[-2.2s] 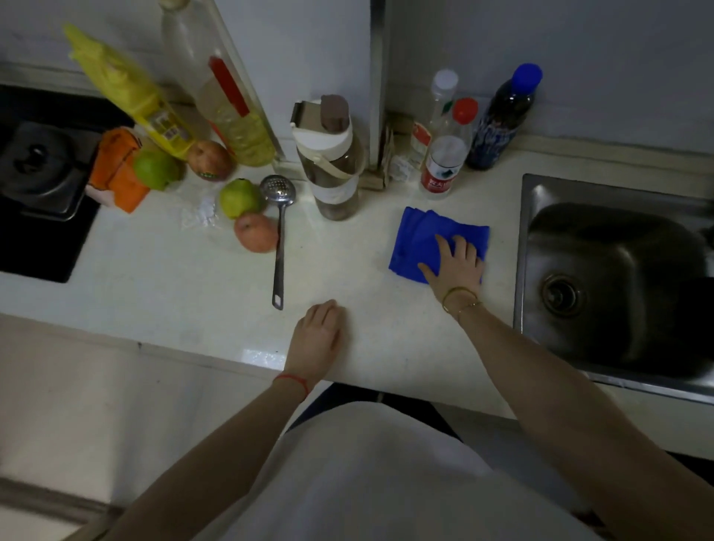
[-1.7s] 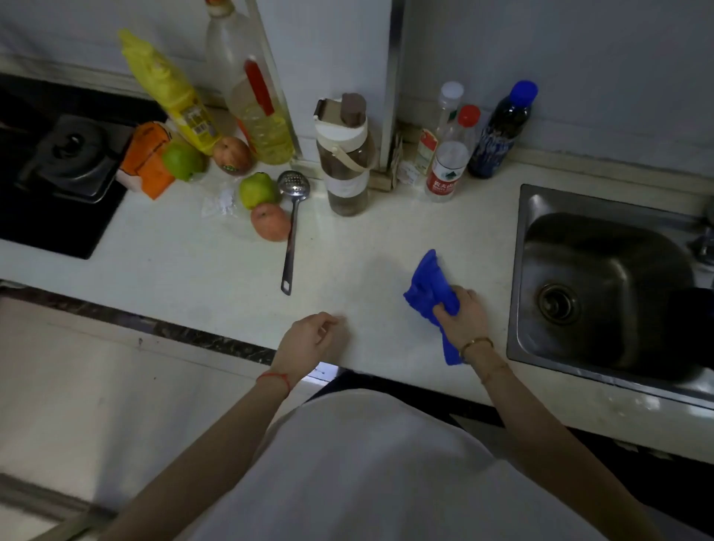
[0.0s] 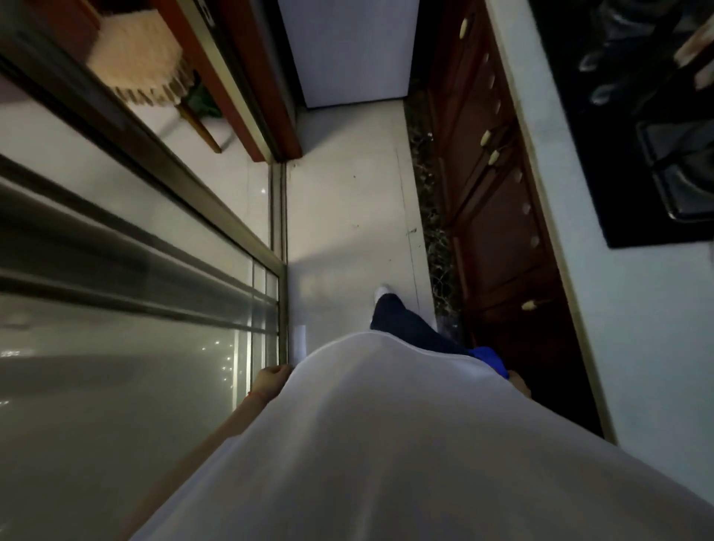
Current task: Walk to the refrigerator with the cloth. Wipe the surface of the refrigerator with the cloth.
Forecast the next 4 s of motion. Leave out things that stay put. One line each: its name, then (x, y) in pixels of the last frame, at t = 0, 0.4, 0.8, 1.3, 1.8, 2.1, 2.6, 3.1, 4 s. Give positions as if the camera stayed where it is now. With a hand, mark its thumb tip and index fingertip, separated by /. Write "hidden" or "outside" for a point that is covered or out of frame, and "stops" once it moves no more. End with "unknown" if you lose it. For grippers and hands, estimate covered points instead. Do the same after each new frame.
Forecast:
blue cloth: hidden (458, 197) (439, 117) (420, 41) outside outside outside outside outside

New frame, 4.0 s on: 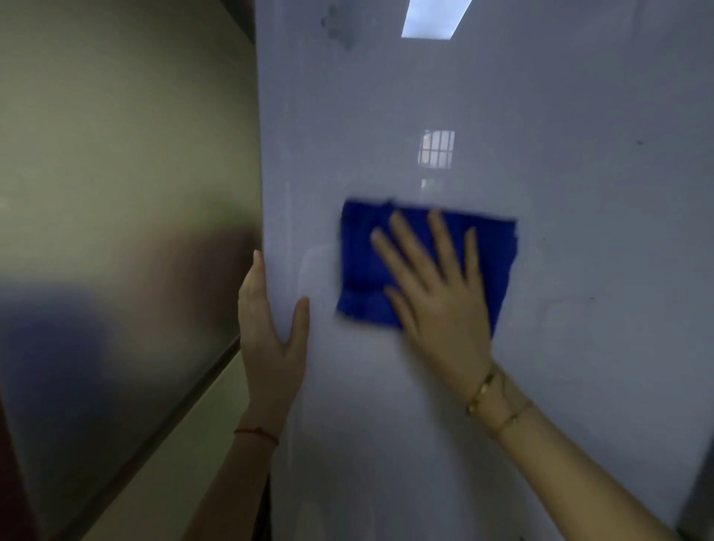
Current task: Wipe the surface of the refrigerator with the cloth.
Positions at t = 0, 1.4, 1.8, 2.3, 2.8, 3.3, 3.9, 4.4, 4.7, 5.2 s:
blue cloth: (426, 269) (359, 144) (487, 170) (582, 239) (554, 376) (510, 422) (481, 417) (434, 399) (392, 439) (465, 431)
left hand: (299, 297)/(251, 257) (311, 292)/(264, 252) (312, 296)/(267, 254) (374, 307)/(361, 266) (375, 332)/(361, 293) (345, 371)/(332, 333) (329, 376)/(315, 341) (318, 379)/(309, 345) (310, 382)/(302, 349) (348, 387)/(336, 352)
right hand: (390, 276)/(388, 228) (323, 163)/(309, 109) (448, 178)/(449, 122) (539, 247)/(544, 199) (515, 387)/(515, 348) (480, 430)/(476, 400) (449, 419)/(442, 389) (404, 401)/(398, 368) (371, 449)/(356, 417) (433, 439)/(428, 404)

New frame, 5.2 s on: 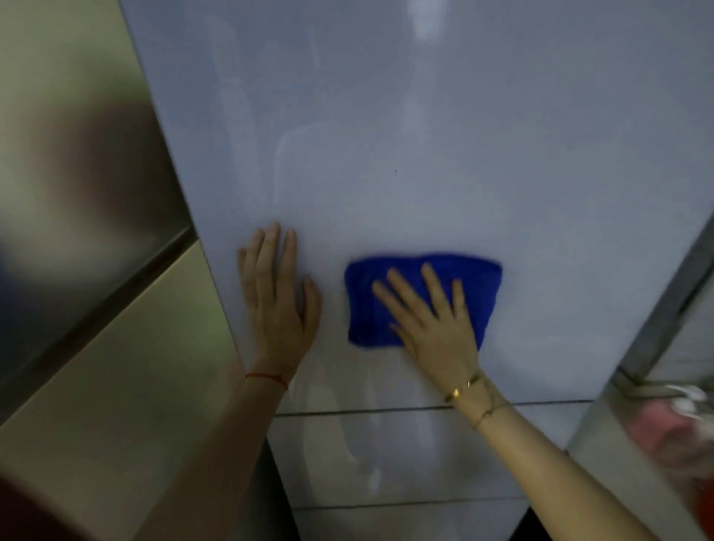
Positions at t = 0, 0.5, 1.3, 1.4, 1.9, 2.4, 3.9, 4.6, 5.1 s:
blue cloth: (422, 301) (507, 308) (574, 249) (556, 194) (493, 184) (415, 395) (369, 489) (375, 452) (373, 441)
left hand: (299, 270)/(279, 233) (342, 280)/(328, 243) (343, 279)/(329, 241) (343, 279)/(330, 240) (322, 300)/(304, 266) (304, 421)/(291, 400) (300, 474)/(288, 459) stops
right hand: (392, 312)/(384, 279) (467, 316)/(468, 285) (526, 256)/(542, 215) (509, 202)/(531, 152) (446, 192)/(456, 140) (393, 402)/(381, 376) (354, 489)/(343, 479) (357, 453)/(354, 436) (350, 443)/(348, 424)

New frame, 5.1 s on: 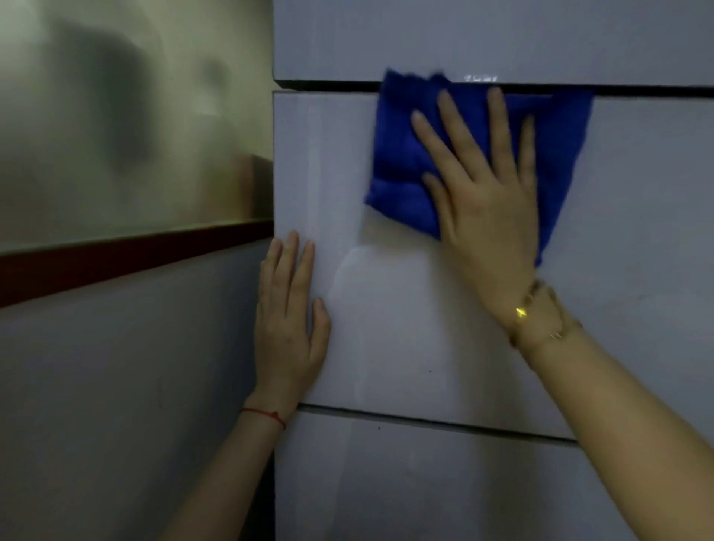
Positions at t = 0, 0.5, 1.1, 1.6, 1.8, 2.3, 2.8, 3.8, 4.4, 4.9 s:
blue cloth: (475, 163) (519, 165) (581, 212) (687, 232) (538, 331) (500, 273) (514, 259) (455, 209) (541, 438) outside
left hand: (315, 293)/(303, 244) (314, 293)/(301, 246) (364, 289)/(355, 237) (364, 290)/(355, 241) (364, 291)/(354, 240) (366, 289)/(353, 238) (365, 290)/(351, 239) (320, 349)/(308, 301) (322, 468)/(312, 424) (322, 500)/(315, 462)
right hand: (431, 163)/(433, 112) (473, 164)/(482, 112) (541, 210)/(553, 161) (648, 228)/(671, 180) (502, 332)/(500, 289) (468, 280)/(462, 235) (479, 264)/(476, 217) (414, 225)/(411, 177) (509, 441)/(509, 407) outside

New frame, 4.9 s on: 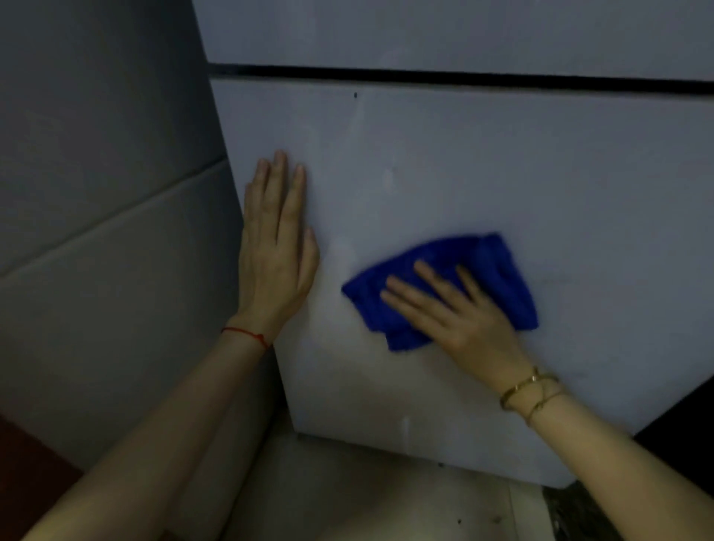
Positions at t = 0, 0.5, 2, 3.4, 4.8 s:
blue cloth: (444, 290) (422, 279) (405, 229) (645, 337) (520, 419)
left hand: (301, 220)/(286, 171) (296, 226)/(285, 180) (287, 223)/(273, 180) (362, 266)/(350, 223) (361, 267)/(349, 223)
right hand: (428, 296)/(399, 278) (404, 289)/(378, 264) (382, 240)/(361, 209) (602, 334)/(628, 302) (508, 402)/(557, 403)

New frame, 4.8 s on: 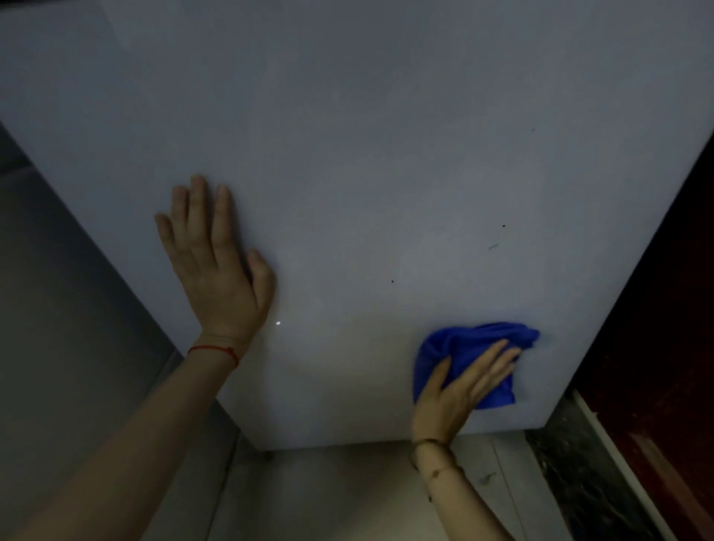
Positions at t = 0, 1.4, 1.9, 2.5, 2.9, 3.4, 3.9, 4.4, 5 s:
blue cloth: (470, 365) (395, 308) (404, 238) (485, 191) (366, 182) (388, 253) (427, 257) (404, 181) (483, 286)
right hand: (454, 351)/(503, 338) (356, 329)/(375, 281) (364, 253)/(365, 202) (433, 207)/(456, 143) (329, 204)/(314, 145) (350, 274)/(350, 221) (387, 273)/(402, 222) (362, 207)/(359, 143) (437, 288)/(486, 250)

